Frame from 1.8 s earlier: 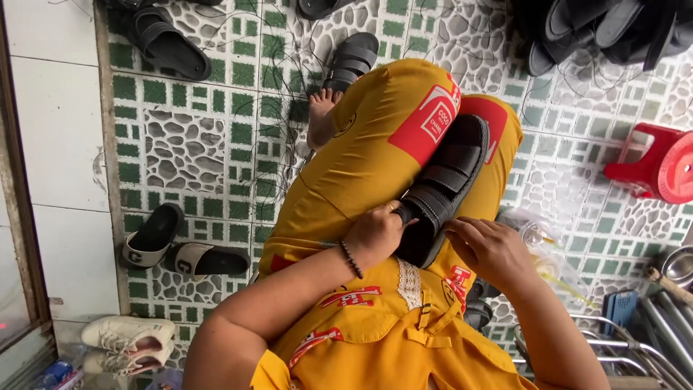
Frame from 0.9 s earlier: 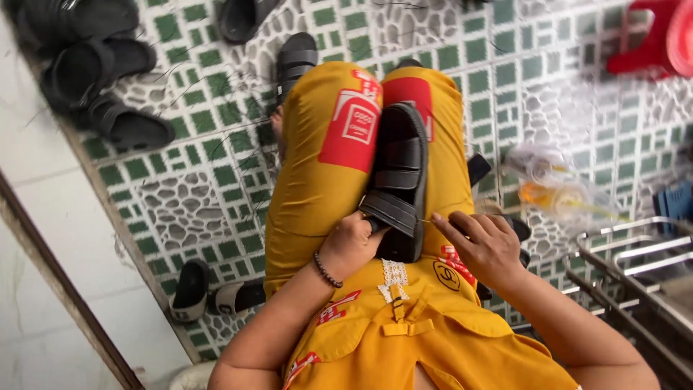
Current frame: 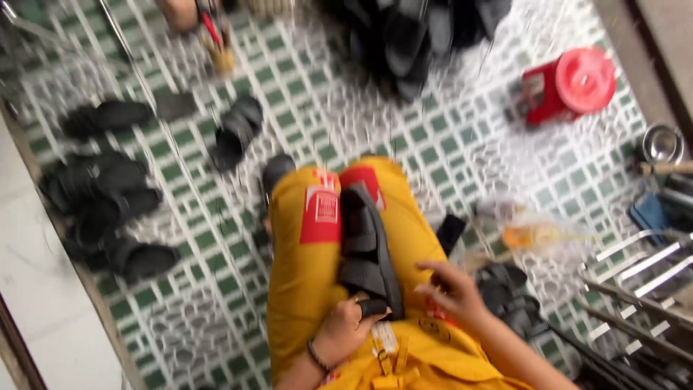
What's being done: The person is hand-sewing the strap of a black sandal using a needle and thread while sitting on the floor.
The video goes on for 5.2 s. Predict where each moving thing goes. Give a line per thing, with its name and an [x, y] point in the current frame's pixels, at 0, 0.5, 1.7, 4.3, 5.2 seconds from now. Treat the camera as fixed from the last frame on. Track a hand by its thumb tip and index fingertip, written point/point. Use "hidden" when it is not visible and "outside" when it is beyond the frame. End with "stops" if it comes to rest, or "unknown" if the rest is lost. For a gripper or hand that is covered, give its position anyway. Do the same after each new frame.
black sandal with stitched straps: [367, 251] [369, 242] [358, 226] [371, 233] [374, 241]
sewing needle with black thread: [426, 274] [395, 281] hidden hidden [412, 265]
left hand: [382, 318]/[388, 313] [365, 275]/[363, 273] [351, 257]/[348, 251] [346, 274]/[350, 253] [366, 295]/[328, 246]
right hand: [421, 291]/[419, 269] [398, 289]/[393, 281] [374, 273]/[376, 242] [418, 278]/[420, 279] [431, 276]/[414, 262]

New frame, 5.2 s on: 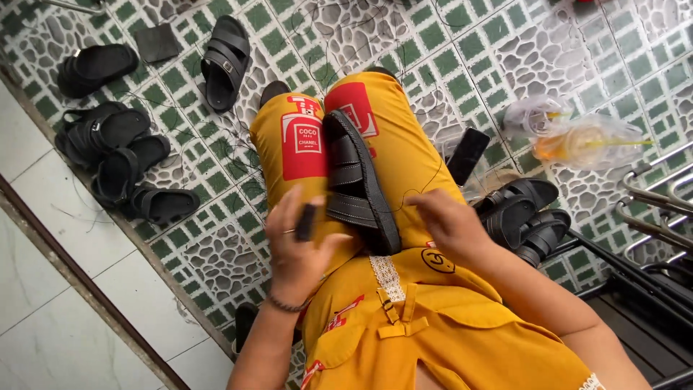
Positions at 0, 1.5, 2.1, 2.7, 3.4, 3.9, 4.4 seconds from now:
black sandal with stitched straps: [356, 182] [355, 192] [350, 205] [351, 200] [347, 212] stops
sewing needle with black thread: [405, 204] [388, 213] [409, 194] [429, 177] [463, 169] hidden hidden
left hand: [354, 235]/[306, 191] [347, 258]/[336, 239] [364, 234]/[363, 226] [372, 240]/[368, 234] [361, 222]/[355, 214] [217, 253]/[217, 241] [340, 226]/[323, 217]
right hand: [426, 213]/[407, 200] [394, 221]/[389, 206] [389, 218]/[386, 208] [449, 194]/[441, 171] [453, 174]/[457, 160] unknown

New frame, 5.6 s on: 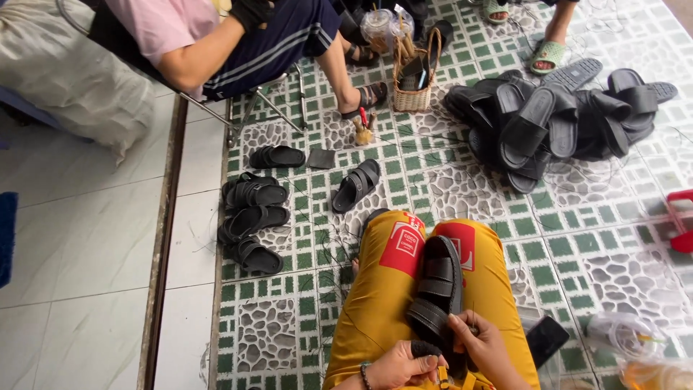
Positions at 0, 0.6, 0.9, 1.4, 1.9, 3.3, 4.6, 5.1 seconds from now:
black sandal with stitched straps: [437, 297] [435, 312] [430, 325] [439, 324] [439, 329] [433, 317] [449, 301] [449, 304]
sewing needle with black thread: [452, 325] [471, 335] [466, 341] [455, 355] [451, 355] hidden hidden hidden
left hand: [434, 360]/[441, 367] [417, 352]/[423, 356] [376, 343]/[375, 340] [441, 330]/[456, 291] [448, 345]/[450, 311] [448, 326]/[456, 303] [453, 321]/[465, 292] [456, 322]/[467, 296]
right hand: [453, 322]/[453, 333] [453, 336]/[453, 346] [501, 350]/[491, 355] [478, 377]/[463, 352] [473, 385]/[456, 356] [459, 360]/[451, 353] unknown

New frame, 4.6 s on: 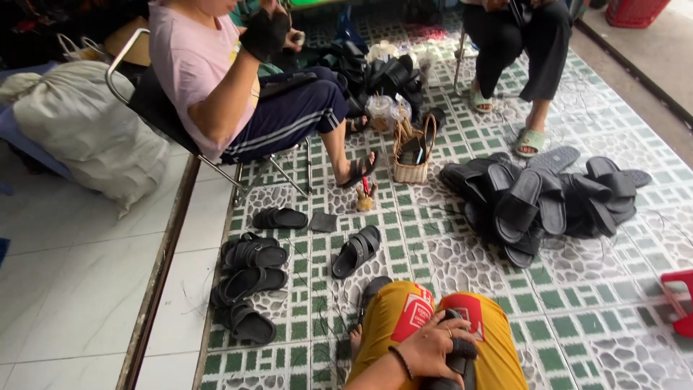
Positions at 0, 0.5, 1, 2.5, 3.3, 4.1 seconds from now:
left hand: [461, 388]/[470, 357] [464, 389]/[473, 361] outside/[475, 363] outside outside outside

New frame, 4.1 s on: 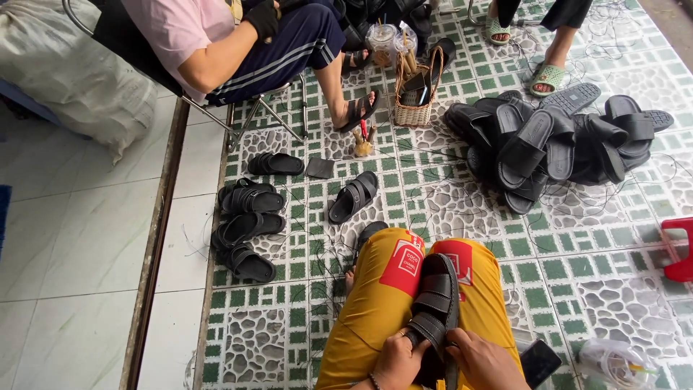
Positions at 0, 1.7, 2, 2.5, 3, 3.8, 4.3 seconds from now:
black sandal with stitched straps: [435, 316] [419, 333] [429, 336] [421, 329] stops
sewing needle with black thread: hidden hidden [442, 359] [438, 361] [443, 363] [451, 365] [442, 378]
left hand: [427, 346]/[423, 340] [398, 372]/[393, 363] [410, 375]/[407, 369] [408, 369]/[407, 363] outside [411, 357]/[413, 348] [412, 351]/[408, 344]
right hand: [452, 351]/[456, 343] [438, 380]/[442, 352] [461, 383]/[447, 355] outside/[442, 356] [478, 387]/[475, 366] [448, 372]/[448, 360] outside/[443, 388]

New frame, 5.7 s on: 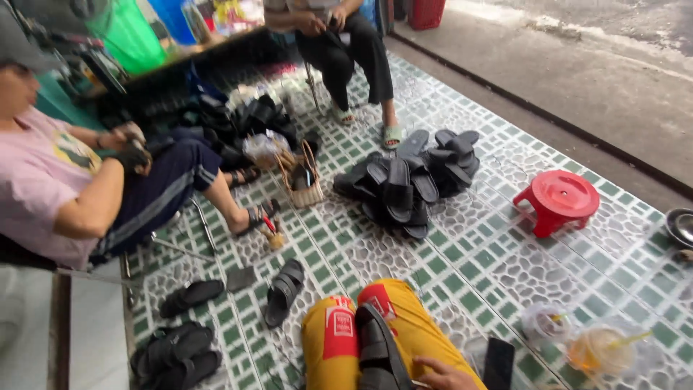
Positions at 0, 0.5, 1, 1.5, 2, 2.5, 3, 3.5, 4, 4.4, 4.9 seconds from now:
black sandal with stitched straps: hidden [378, 359] [384, 376] [383, 360] [381, 363] [380, 365] [379, 353] [370, 357] [371, 361] [376, 360] [383, 358]
sewing needle with black thread: [420, 383] [423, 384] [426, 385] [429, 386] outside [396, 382] [394, 369] [391, 372] [389, 375] [431, 350] [418, 368]
right hand: [420, 386]/[420, 378] [425, 385]/outside outside [448, 387]/[436, 382] outside/[401, 389] outside/[412, 388] [401, 378]/[400, 366] [393, 385]/[393, 375] [425, 379]/[398, 371] [432, 373]/[426, 354] outside/[419, 366]

